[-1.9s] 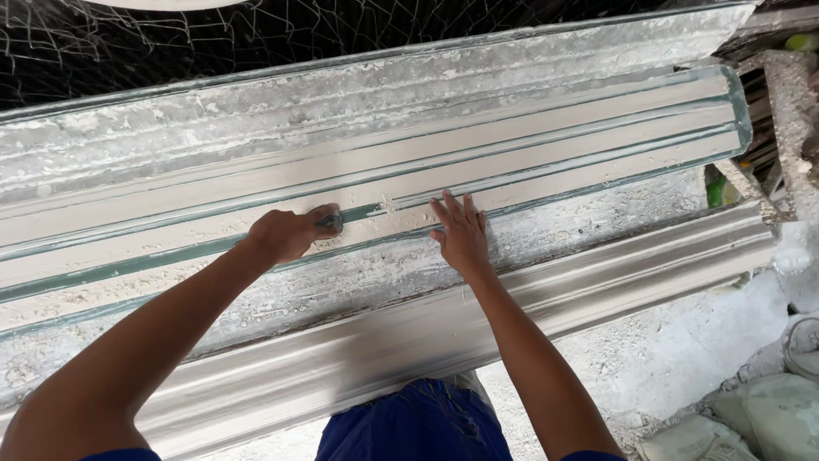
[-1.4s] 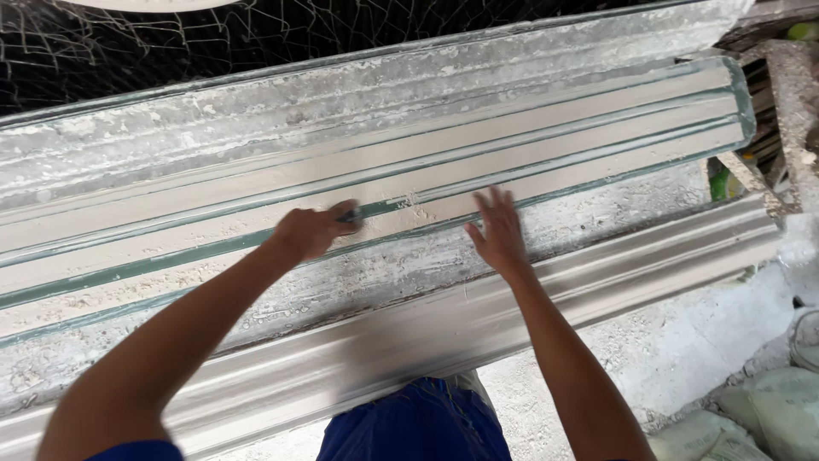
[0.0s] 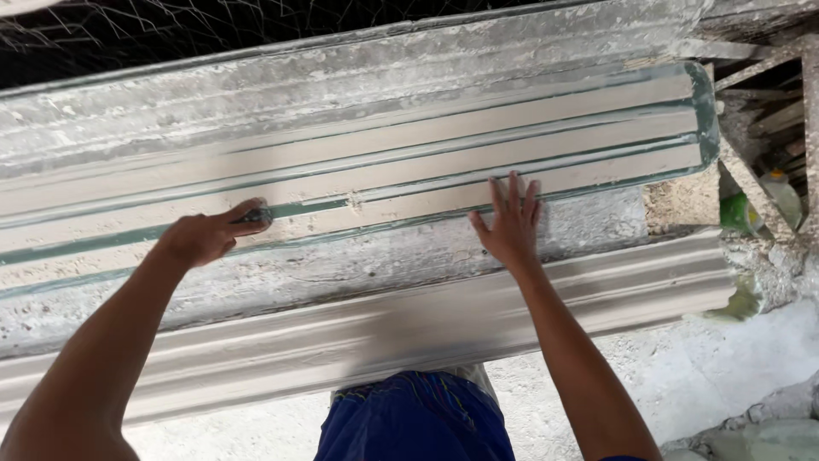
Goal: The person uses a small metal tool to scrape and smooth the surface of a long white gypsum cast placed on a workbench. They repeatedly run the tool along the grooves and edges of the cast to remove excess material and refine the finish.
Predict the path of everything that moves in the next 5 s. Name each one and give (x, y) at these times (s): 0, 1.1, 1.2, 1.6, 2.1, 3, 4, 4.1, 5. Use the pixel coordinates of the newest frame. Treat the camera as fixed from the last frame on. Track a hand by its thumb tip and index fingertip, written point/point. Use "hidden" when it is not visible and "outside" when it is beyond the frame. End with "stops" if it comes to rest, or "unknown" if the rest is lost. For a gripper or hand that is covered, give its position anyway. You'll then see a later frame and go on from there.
small metal scraper: (255, 215) (310, 206) (329, 201) (343, 198) (399, 192) (444, 184) (434, 188) (470, 183) (492, 184)
left hand: (235, 239)/(276, 224) (291, 228)/(329, 214) (310, 219)/(346, 208) (320, 219)/(358, 208) (372, 207)/(408, 205) (419, 199)/(454, 199) (418, 197)/(448, 200) (449, 197)/(474, 197) (470, 202)/(502, 196)
right hand: (471, 215)/(488, 180) (479, 210)/(487, 177) (479, 209)/(487, 176) (477, 211)/(485, 178) (481, 212)/(491, 179) (489, 212)/(498, 179) (491, 214)/(502, 180) (493, 217)/(504, 185) (642, 194)/(656, 160)

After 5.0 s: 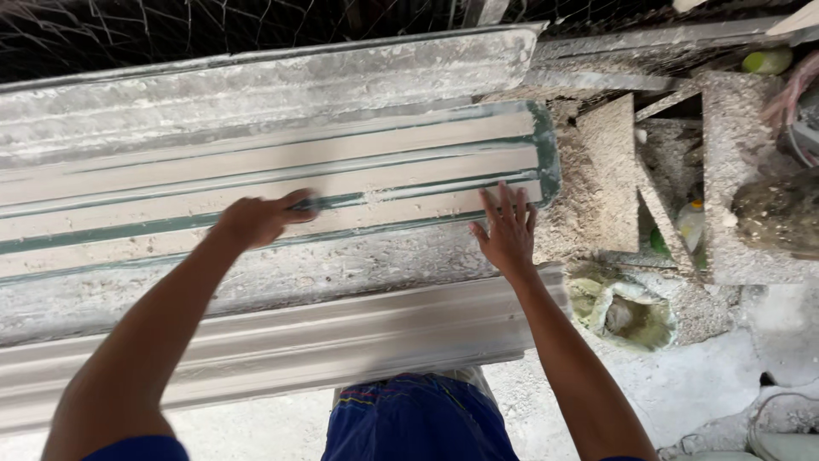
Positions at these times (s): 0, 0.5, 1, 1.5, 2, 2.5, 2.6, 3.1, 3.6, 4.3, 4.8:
small metal scraper: (305, 205) (349, 204) (382, 202) (398, 189) (396, 194) (395, 188) (396, 184) (412, 188) (455, 188) (536, 180) (540, 191)
left hand: (277, 222)/(317, 217) (326, 216)/(363, 212) (358, 215)/(389, 214) (362, 204)/(400, 205) (369, 206)/(403, 207) (370, 197)/(406, 202) (367, 195)/(405, 201) (382, 198)/(418, 203) (429, 194)/(463, 202) (507, 195)/(524, 194) (525, 203)/(545, 186)
right hand: (466, 222)/(480, 188) (464, 219)/(472, 187) (465, 221)/(471, 188) (472, 217)/(476, 187) (475, 218)/(478, 189) (476, 217)/(482, 189) (476, 217)/(484, 189) (519, 208)/(560, 183) (519, 209)/(570, 184) (521, 210)/(535, 212) (528, 206)/(527, 220)

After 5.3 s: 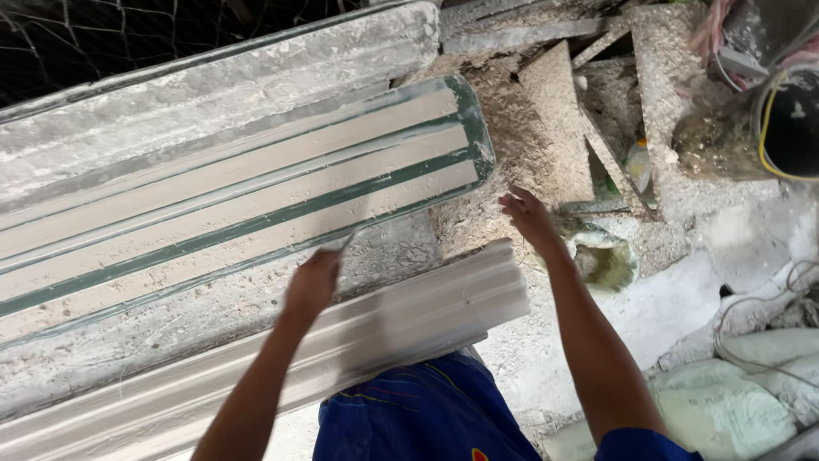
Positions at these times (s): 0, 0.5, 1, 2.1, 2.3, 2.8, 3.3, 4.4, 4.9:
small metal scraper: (343, 247) (311, 257) (405, 230) (302, 193) (287, 206) (295, 201) (301, 188) (402, 161) (414, 156)
left hand: (337, 264)/(336, 259) (312, 272)/(316, 259) (410, 240)/(403, 235) (295, 223)/(318, 196) (269, 234)/(297, 212) (277, 219)/(310, 210) (279, 211)/(309, 199) (385, 183)/(399, 169) (389, 169)/(414, 173)
right hand: (507, 198)/(509, 188) (555, 260)/(553, 246) (556, 255)/(552, 244) (452, 179)/(459, 172) (456, 188)/(463, 186) (455, 189)/(462, 187) (454, 187)/(463, 190) (462, 190)/(472, 190) (465, 191)/(475, 192)

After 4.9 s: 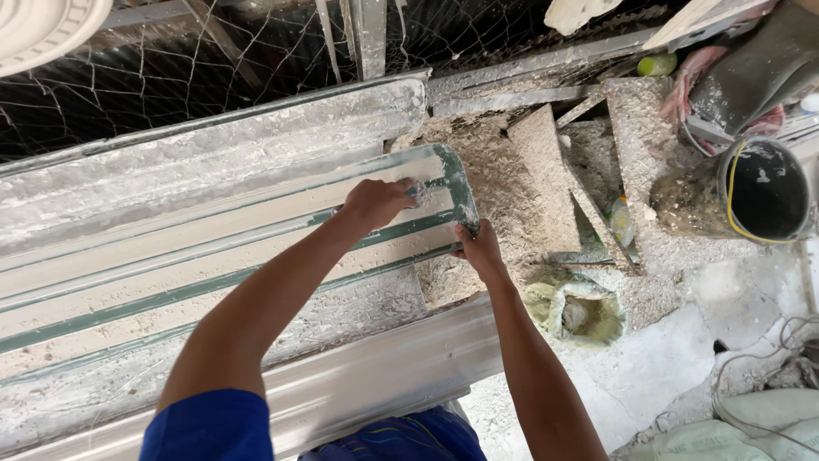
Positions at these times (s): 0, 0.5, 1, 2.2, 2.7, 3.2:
small metal scraper: (412, 191) (417, 188) (399, 196) (258, 389) outside outside
left hand: (389, 203)/(412, 206) (409, 204)/(421, 205) (385, 206)/(403, 209) (262, 378)/(248, 357) outside outside
right hand: (458, 225)/(468, 226) (459, 224)/(467, 227) (459, 224)/(467, 227) (471, 202)/(465, 209) (299, 260)/(302, 258) (3, 442)/outside

